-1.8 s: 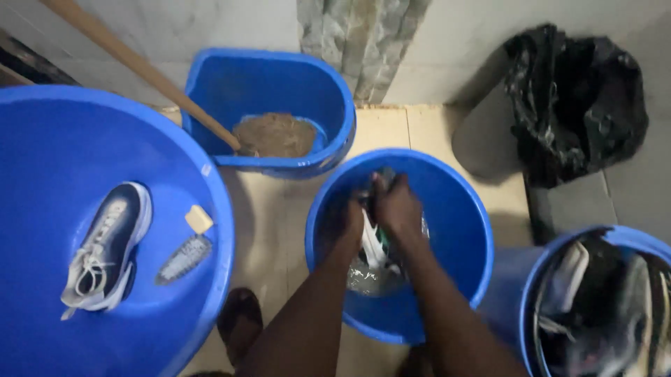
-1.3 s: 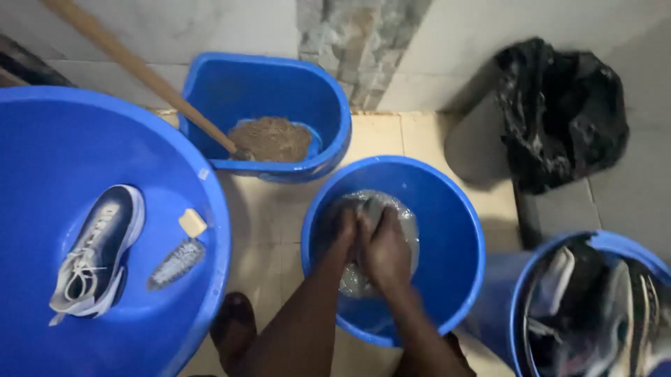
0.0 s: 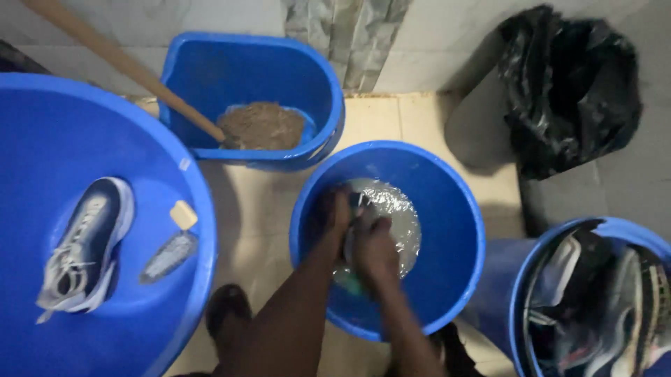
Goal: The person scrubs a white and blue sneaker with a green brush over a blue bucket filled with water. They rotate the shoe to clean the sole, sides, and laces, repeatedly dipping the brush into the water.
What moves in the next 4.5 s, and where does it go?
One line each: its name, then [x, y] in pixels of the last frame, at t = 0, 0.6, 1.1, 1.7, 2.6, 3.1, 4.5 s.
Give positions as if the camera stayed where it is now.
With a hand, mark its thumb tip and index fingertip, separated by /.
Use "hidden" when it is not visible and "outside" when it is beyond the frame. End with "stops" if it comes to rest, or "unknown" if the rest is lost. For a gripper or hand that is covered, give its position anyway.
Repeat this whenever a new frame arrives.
white and navy blue sneaker: [356, 222] [375, 233] [361, 232] [368, 233] [380, 198] [366, 200] [498, 100]
green scrub brush: [359, 251] [394, 214] [390, 250] [396, 232] [426, 206] [418, 192] [514, 178]
left hand: [356, 201]/[351, 199] [369, 190]/[367, 199] [346, 194]/[352, 190] [362, 191]/[368, 190] [388, 121]/[387, 107] [351, 122]/[360, 116] [439, 145]/[384, 120]
right hand: [366, 202]/[376, 218] [384, 175]/[389, 200] [393, 226]/[398, 230] [381, 191]/[397, 201] [419, 222]/[433, 169] [419, 216]/[442, 185] [569, 88]/[539, 89]

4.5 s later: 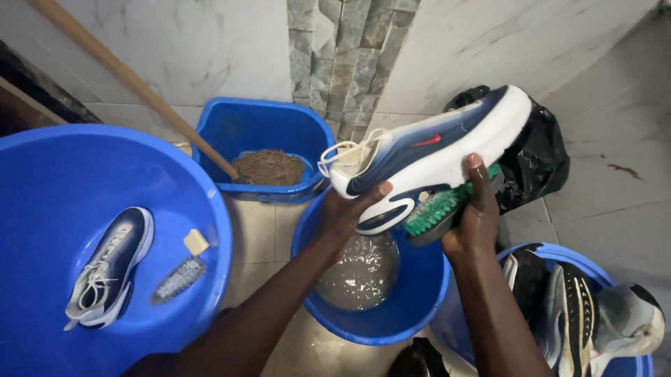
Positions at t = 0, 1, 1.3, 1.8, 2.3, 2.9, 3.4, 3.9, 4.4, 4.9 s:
white and navy blue sneaker: [430, 155] [354, 138] [372, 157] [371, 158] [359, 125] [337, 142] [369, 149] [360, 149] [375, 151] [376, 156]
green scrub brush: [447, 206] [354, 242] [390, 187] [387, 195] [385, 259] [387, 242] [351, 216] [349, 239] [401, 189] [408, 191]
left hand: [391, 182]/[361, 167] [322, 163]/[353, 172] [345, 184]/[360, 180] [339, 178]/[359, 192] [346, 177]/[323, 161] [312, 160]/[328, 178] [342, 176]/[359, 195] [347, 165]/[364, 171] [343, 172]/[358, 178] [336, 185]/[353, 183]
right hand: [465, 149]/[460, 149] [351, 247]/[371, 211] [385, 189]/[411, 159] [380, 204]/[402, 169] [373, 235]/[386, 221] [376, 215]/[388, 202] [345, 229]/[363, 194] [332, 244]/[357, 213] [387, 166]/[414, 146] [398, 180]/[427, 160]

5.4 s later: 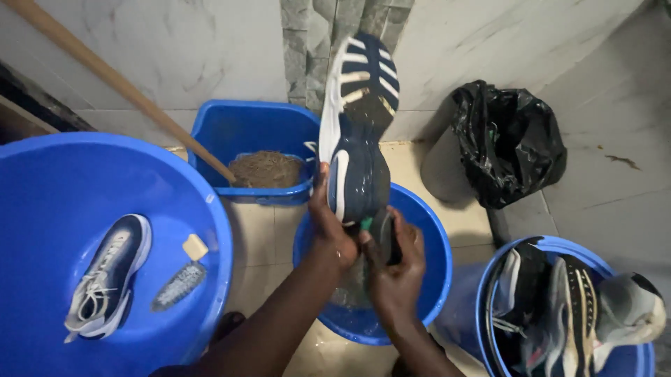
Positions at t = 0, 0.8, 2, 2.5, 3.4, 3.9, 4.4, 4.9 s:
white and navy blue sneaker: [356, 131] [365, 149] [357, 128] [367, 163] [359, 152] [371, 157] [402, 168] [387, 188]
green scrub brush: [379, 241] [394, 203] [361, 275] [369, 196] [355, 215] [378, 224] [440, 158] [447, 157]
left hand: [323, 167]/[349, 160] [332, 179]/[347, 181] [345, 196]/[327, 169] [341, 191]/[369, 196] [332, 177]/[357, 178] [374, 234]/[338, 193] [386, 202]/[381, 187] [371, 209]/[369, 201]
right hand: [367, 235]/[387, 210] [377, 185]/[409, 165] [367, 246]/[369, 249] [358, 210]/[388, 178] [355, 223]/[385, 186] [373, 238]/[402, 197] [437, 168]/[474, 132] [432, 158]/[461, 127]

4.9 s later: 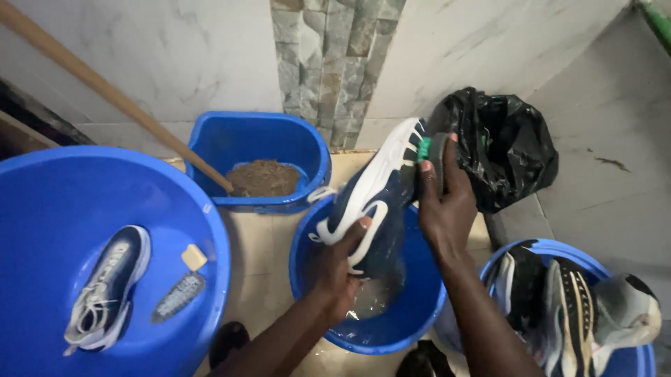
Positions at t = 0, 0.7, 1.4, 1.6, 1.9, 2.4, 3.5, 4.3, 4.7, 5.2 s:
white and navy blue sneaker: [377, 197] [341, 199] [359, 212] [357, 216] [362, 213] [352, 207] [326, 199] [366, 182] [361, 200] [348, 219]
green scrub brush: [434, 165] [380, 177] [409, 174] [393, 197] [390, 195] [376, 204] [358, 279] [354, 213] [381, 200] [380, 200]
left hand: [363, 219]/[361, 210] [341, 220]/[331, 208] [357, 227]/[353, 219] [345, 225]/[350, 220] [340, 225]/[354, 231] [318, 216]/[346, 227] [317, 207]/[325, 203] [342, 208]/[356, 219] [348, 203]/[357, 223] [351, 209]/[348, 234]
right hand: [419, 167]/[447, 136] [374, 181]/[399, 145] [403, 174]/[429, 143] [383, 203]/[405, 169] [393, 194]/[404, 172] [374, 208]/[397, 172] [361, 270]/[356, 269] [352, 227]/[379, 186] [379, 215]/[389, 183] [377, 208]/[385, 186]

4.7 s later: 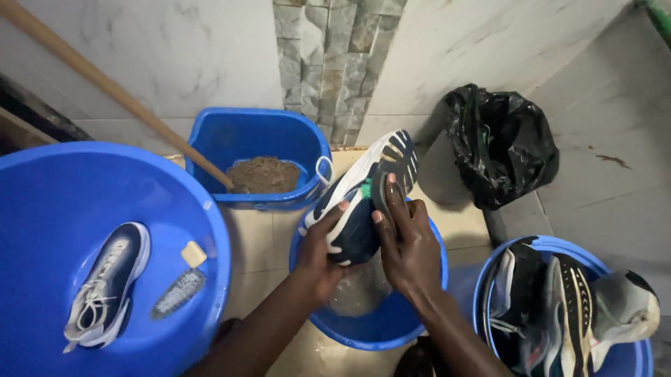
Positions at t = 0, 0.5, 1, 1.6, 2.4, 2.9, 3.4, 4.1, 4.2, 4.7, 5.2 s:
white and navy blue sneaker: [362, 197] [348, 215] [348, 227] [339, 208] [355, 193] [369, 181] [356, 195] [343, 196] [347, 197] [338, 162] [319, 168]
green scrub brush: [382, 197] [381, 196] [416, 182] [417, 206] [455, 206] [456, 192] [434, 181] [426, 199] [440, 205] [436, 211] [413, 224]
left hand: [349, 199]/[358, 220] [352, 205]/[349, 231] [341, 227]/[339, 237] [333, 215]/[315, 223] [312, 167]/[306, 181] [308, 168]/[316, 189] [315, 177]/[315, 197] [301, 172]/[299, 190] [298, 165]/[301, 187] [299, 139]/[286, 161] [364, 190]/[318, 169]
right hand: [380, 211]/[390, 179] [378, 205]/[386, 182] [405, 182]/[413, 173] [414, 199]/[436, 185] [425, 180]/[437, 179] [430, 165]/[464, 172] [408, 177]/[438, 179] [397, 189]/[430, 191] [398, 196]/[432, 189] [394, 188]/[417, 190] [387, 205]/[399, 202]

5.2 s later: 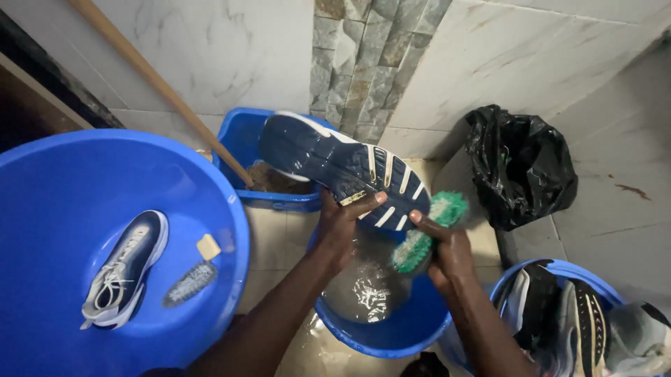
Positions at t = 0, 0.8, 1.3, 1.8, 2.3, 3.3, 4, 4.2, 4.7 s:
white and navy blue sneaker: [346, 171] [379, 174] [370, 188] [364, 192] [380, 195] [372, 180] [337, 177] [356, 171] [378, 198]
green scrub brush: [432, 232] [399, 202] [390, 214] [389, 216] [398, 216] [396, 284] [380, 260] [358, 216] [420, 211]
left hand: [390, 194]/[343, 172] [394, 232]/[355, 167] [389, 229]/[355, 178] [386, 244]/[358, 192] [390, 239]/[363, 193] [370, 183]/[350, 165] [334, 183]/[329, 171] [339, 185]/[339, 175] [357, 179]/[355, 179]
right hand: [409, 211]/[419, 210] [381, 202]/[404, 181] [374, 217]/[395, 192] [373, 217]/[392, 193] [379, 221]/[402, 195] [392, 258]/[394, 262] [381, 246]/[377, 249] [365, 210]/[387, 190] [411, 197]/[433, 188]

